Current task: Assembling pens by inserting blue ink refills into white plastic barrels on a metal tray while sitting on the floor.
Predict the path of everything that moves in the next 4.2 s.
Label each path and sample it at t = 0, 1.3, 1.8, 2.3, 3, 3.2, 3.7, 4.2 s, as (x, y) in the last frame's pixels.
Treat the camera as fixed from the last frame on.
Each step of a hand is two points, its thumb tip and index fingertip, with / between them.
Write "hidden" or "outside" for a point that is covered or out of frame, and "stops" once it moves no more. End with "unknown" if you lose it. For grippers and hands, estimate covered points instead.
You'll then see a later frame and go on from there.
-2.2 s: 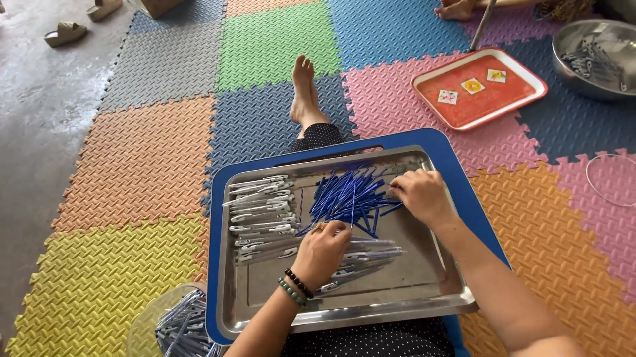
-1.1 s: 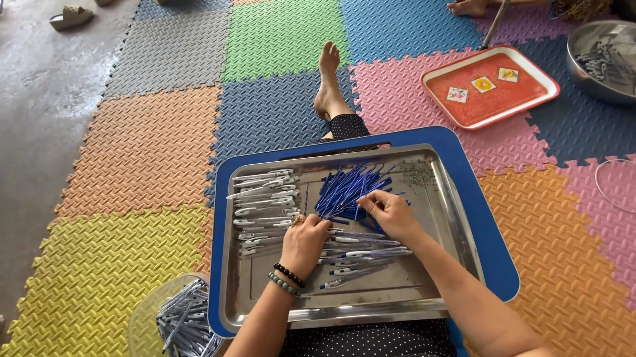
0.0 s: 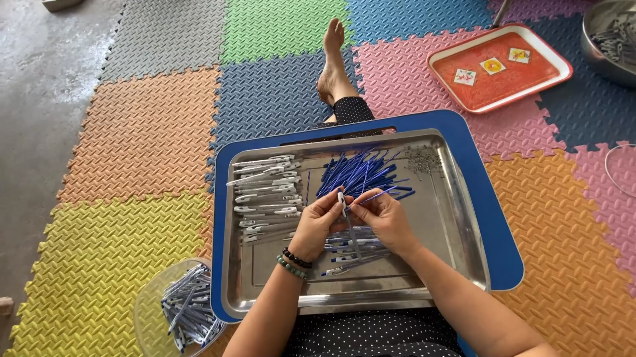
white pen barrel: (350, 224) (344, 219) (351, 243) (348, 241) (342, 242) (337, 224) (333, 232) (253, 182)
blue ink refill: hidden hidden hidden hidden (374, 195) (371, 202) (366, 198) (447, 166)
left hand: (338, 203)/(340, 187) (335, 201)/(339, 189) (355, 221)/(359, 213) (348, 216)/(353, 201) (348, 215)/(352, 212) (343, 209)/(348, 211) (335, 209)/(336, 201) (274, 190)/(283, 177)
right hand: (354, 206)/(355, 202) (356, 212)/(365, 179) (371, 186)/(367, 192) (382, 180)/(377, 185) (378, 184)/(374, 191) (371, 192)/(370, 200) (395, 184)/(393, 188) (456, 152)/(448, 154)

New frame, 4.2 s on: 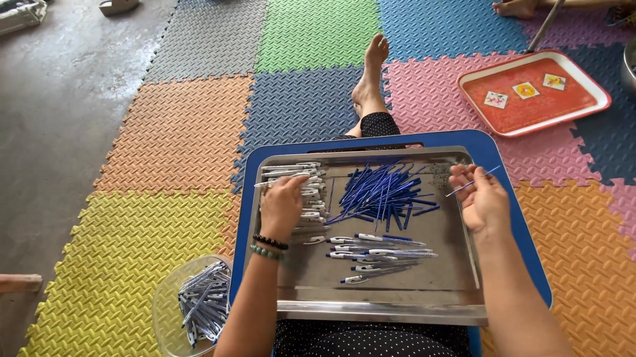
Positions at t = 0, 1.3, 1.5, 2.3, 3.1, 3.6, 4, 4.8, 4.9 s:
white pen barrel: (333, 239) (361, 238) (366, 238) (377, 212) (372, 234) (371, 234) (372, 234) (367, 240) (370, 244)
blue ink refill: (473, 180) (476, 189) (482, 191) (449, 192) (408, 203) (400, 210) (399, 213) hidden hidden
left hand: (298, 191)/(308, 179) (362, 225)/(363, 221) (372, 245)/(371, 234) (368, 205)/(371, 195) (370, 230)/(369, 204) (371, 232)/(369, 205) (371, 229)/(367, 202) (369, 237)/(371, 215) (371, 241)/(375, 219)
right hand: (484, 168)/(475, 169) (487, 174)/(470, 170) (492, 179)/(473, 176) (447, 186)/(440, 192) (387, 212)/(389, 207) (377, 220)/(381, 215) (376, 220)/(379, 216) (388, 194)/(382, 193) (380, 200)/(380, 211)

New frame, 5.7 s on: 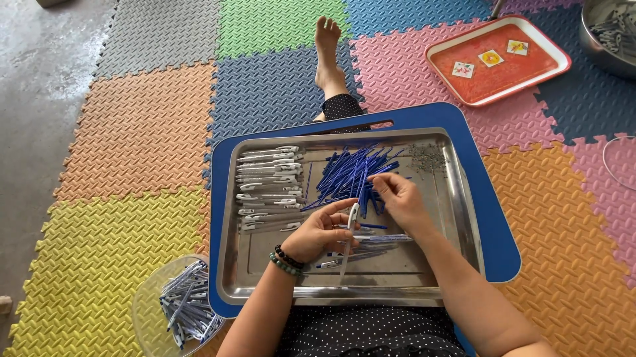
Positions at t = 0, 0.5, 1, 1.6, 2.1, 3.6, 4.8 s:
white pen barrel: (349, 240) (350, 244) (299, 188) hidden hidden hidden hidden
white pen barrel: hidden hidden (340, 226) (340, 226) (346, 228) (346, 225) (348, 247)
blue ink refill: hidden (372, 190) (438, 153) (473, 146) (476, 147) (368, 201) hidden
left hand: (349, 234)/(354, 198) (350, 230)/(357, 206) (288, 176)/(273, 165) (257, 185)/(248, 189) (316, 228)/(319, 221) (334, 204)/(340, 190) (351, 222)/(357, 213)
right hand: (373, 179)/(368, 180) (373, 184)/(369, 186) (436, 150)/(437, 154) (470, 143)/(468, 144) (472, 146)/(472, 146) (346, 215)/(351, 209) (385, 169)/(375, 173)

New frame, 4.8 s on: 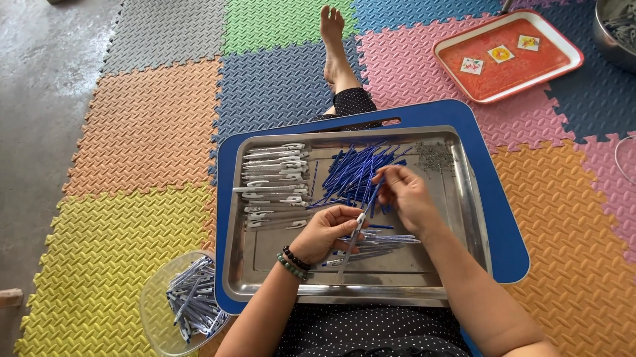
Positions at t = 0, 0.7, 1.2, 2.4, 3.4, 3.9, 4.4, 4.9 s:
white pen barrel: (351, 245) (348, 246) (340, 236) hidden hidden hidden hidden hidden
white pen barrel: hidden hidden hidden (351, 235) (359, 238) (341, 208) (349, 206) (337, 215)
blue ink refill: hidden (364, 190) (398, 170) (465, 150) (465, 148) (415, 160) (388, 181) (379, 187)
left hand: (355, 221)/(360, 211) (347, 216)/(354, 208) (342, 208)/(346, 192) (302, 205)/(288, 178) (351, 247)/(355, 237) (337, 205)/(345, 195) (347, 221)/(343, 197) (330, 201)/(330, 186)
right hand: (389, 167)/(379, 171) (360, 191)/(359, 194) (399, 166)/(399, 169) (461, 149)/(462, 151) (458, 152)/(462, 152) (402, 168)/(409, 161) (369, 190)/(372, 186) (361, 198)/(365, 192)

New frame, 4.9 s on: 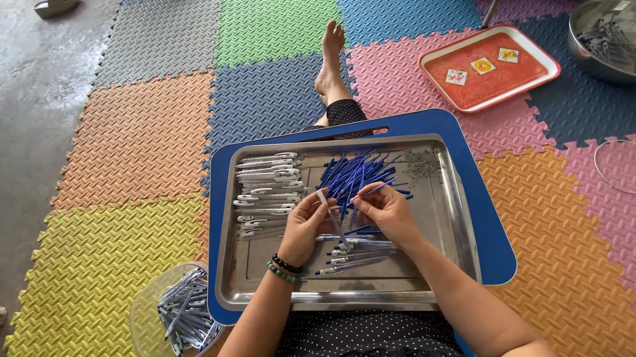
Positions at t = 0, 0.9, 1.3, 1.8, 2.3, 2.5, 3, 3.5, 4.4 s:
white pen barrel: (333, 218) (345, 225) (345, 224) (343, 223) (346, 228) (355, 236) (356, 252) (345, 243) (286, 212)
blue ink refill: (374, 190) (367, 202) (370, 205) (364, 196) (362, 193) hidden hidden hidden hidden
blue pen plunger: hidden hidden hidden hidden hidden (360, 202) (383, 193) hidden hidden
left hand: (325, 204)/(326, 190) (341, 220)/(336, 192) (342, 218)/(334, 193) (339, 216)/(333, 192) (345, 224)/(342, 198) (356, 233)/(356, 207) (357, 248)/(364, 219) (346, 235)/(349, 201) (284, 221)/(298, 207)
right hand: (357, 201)/(360, 196) (346, 216)/(350, 209) (343, 215)/(348, 211) (357, 207)/(363, 180) (355, 205)/(368, 176) (356, 196)/(358, 205) (399, 167)/(388, 172) (388, 174)/(387, 179) (433, 156)/(435, 158)

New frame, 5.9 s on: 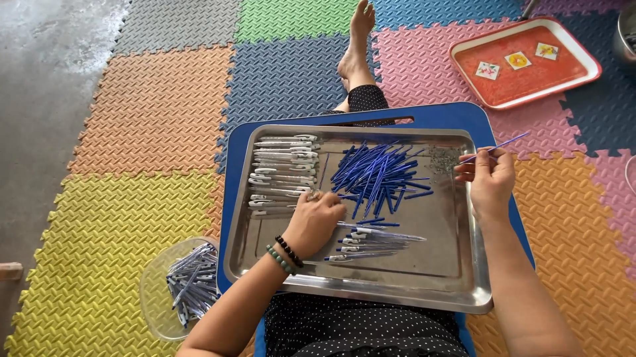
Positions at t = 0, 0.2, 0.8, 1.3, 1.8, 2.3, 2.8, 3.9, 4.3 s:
white pen barrel: (360, 229) (359, 227) (357, 201) (350, 215) (356, 211) (357, 215) (357, 215) (365, 228) (365, 240)
blue ink refill: (495, 148) (471, 152) (395, 185) (418, 159) (400, 178) (389, 194) (386, 199) hidden hidden
blue pen plunger: hidden hidden hidden hidden hidden hidden hidden (376, 193) (406, 183)
left hand: (342, 218)/(343, 211) (331, 233)/(332, 224) (342, 190)/(343, 184) (350, 202)/(343, 179) (357, 215)/(353, 190) (358, 216)/(352, 190) (359, 216)/(351, 190) (367, 231)/(369, 206) (368, 237)/(370, 204)
right hand: (486, 151)/(482, 151) (446, 161)/(453, 155) (380, 193)/(382, 191) (398, 169)/(400, 169) (374, 187)/(377, 185) (363, 204)/(366, 200) (360, 205)/(364, 201) (378, 183)/(377, 192) (419, 164)/(411, 168)

